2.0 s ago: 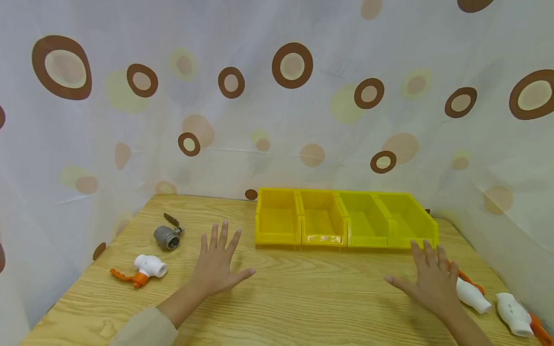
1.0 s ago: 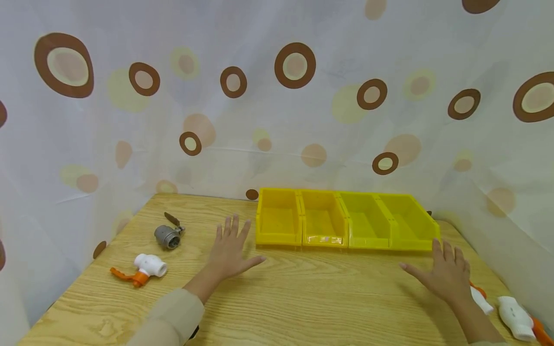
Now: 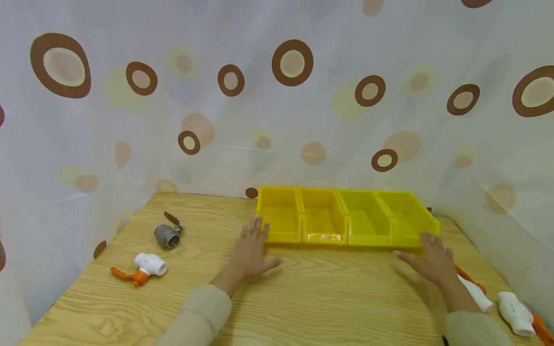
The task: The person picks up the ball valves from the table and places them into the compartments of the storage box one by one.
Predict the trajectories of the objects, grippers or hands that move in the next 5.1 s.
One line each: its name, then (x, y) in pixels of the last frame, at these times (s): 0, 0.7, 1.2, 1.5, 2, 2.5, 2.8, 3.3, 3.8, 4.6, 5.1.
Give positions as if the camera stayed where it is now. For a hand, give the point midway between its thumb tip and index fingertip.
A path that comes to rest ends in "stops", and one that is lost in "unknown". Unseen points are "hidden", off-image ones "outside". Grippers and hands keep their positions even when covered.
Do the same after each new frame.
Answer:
yellow four-compartment storage box: (344, 217) (344, 217) (344, 217) (344, 217) (343, 217) (339, 217) (337, 217) (333, 217) (329, 216) (324, 217) (321, 217)
right hand: (410, 238) (400, 238) (395, 241) stops

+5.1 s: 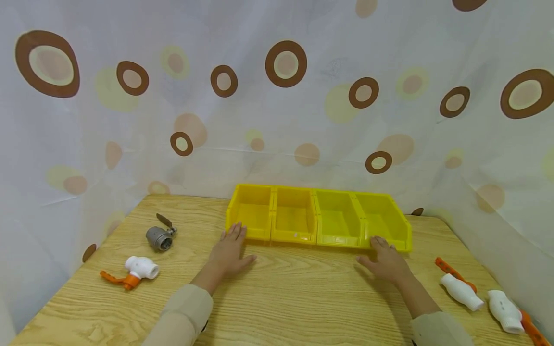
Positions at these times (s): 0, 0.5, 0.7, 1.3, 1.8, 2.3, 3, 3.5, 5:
yellow four-compartment storage box: (315, 218) (312, 218) (310, 218) (306, 218) (304, 218) (302, 218) (301, 219) stops
right hand: (367, 245) (363, 246) (362, 246) (358, 248) (356, 248) (355, 249) (354, 251) (352, 252) (353, 256)

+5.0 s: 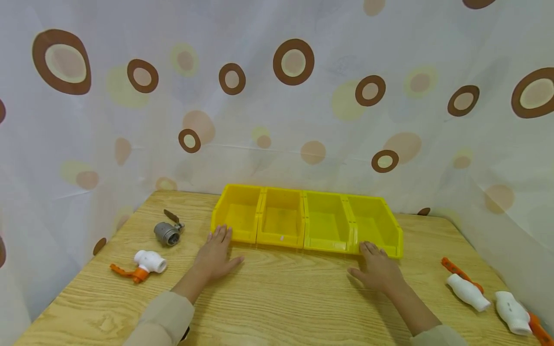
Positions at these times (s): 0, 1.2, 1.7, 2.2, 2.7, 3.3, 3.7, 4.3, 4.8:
right hand: (358, 254) (358, 256) (358, 257) (358, 259) (361, 256) (387, 240) (391, 239) (390, 238) (385, 236)

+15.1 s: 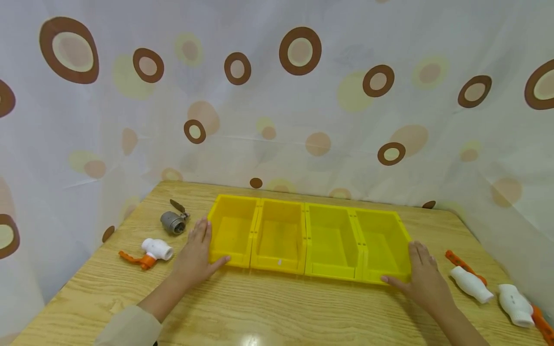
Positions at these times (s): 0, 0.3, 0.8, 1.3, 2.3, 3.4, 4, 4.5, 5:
yellow four-compartment storage box: (306, 238) (306, 239) (306, 239) (306, 240) (305, 243) (305, 245) (304, 247) stops

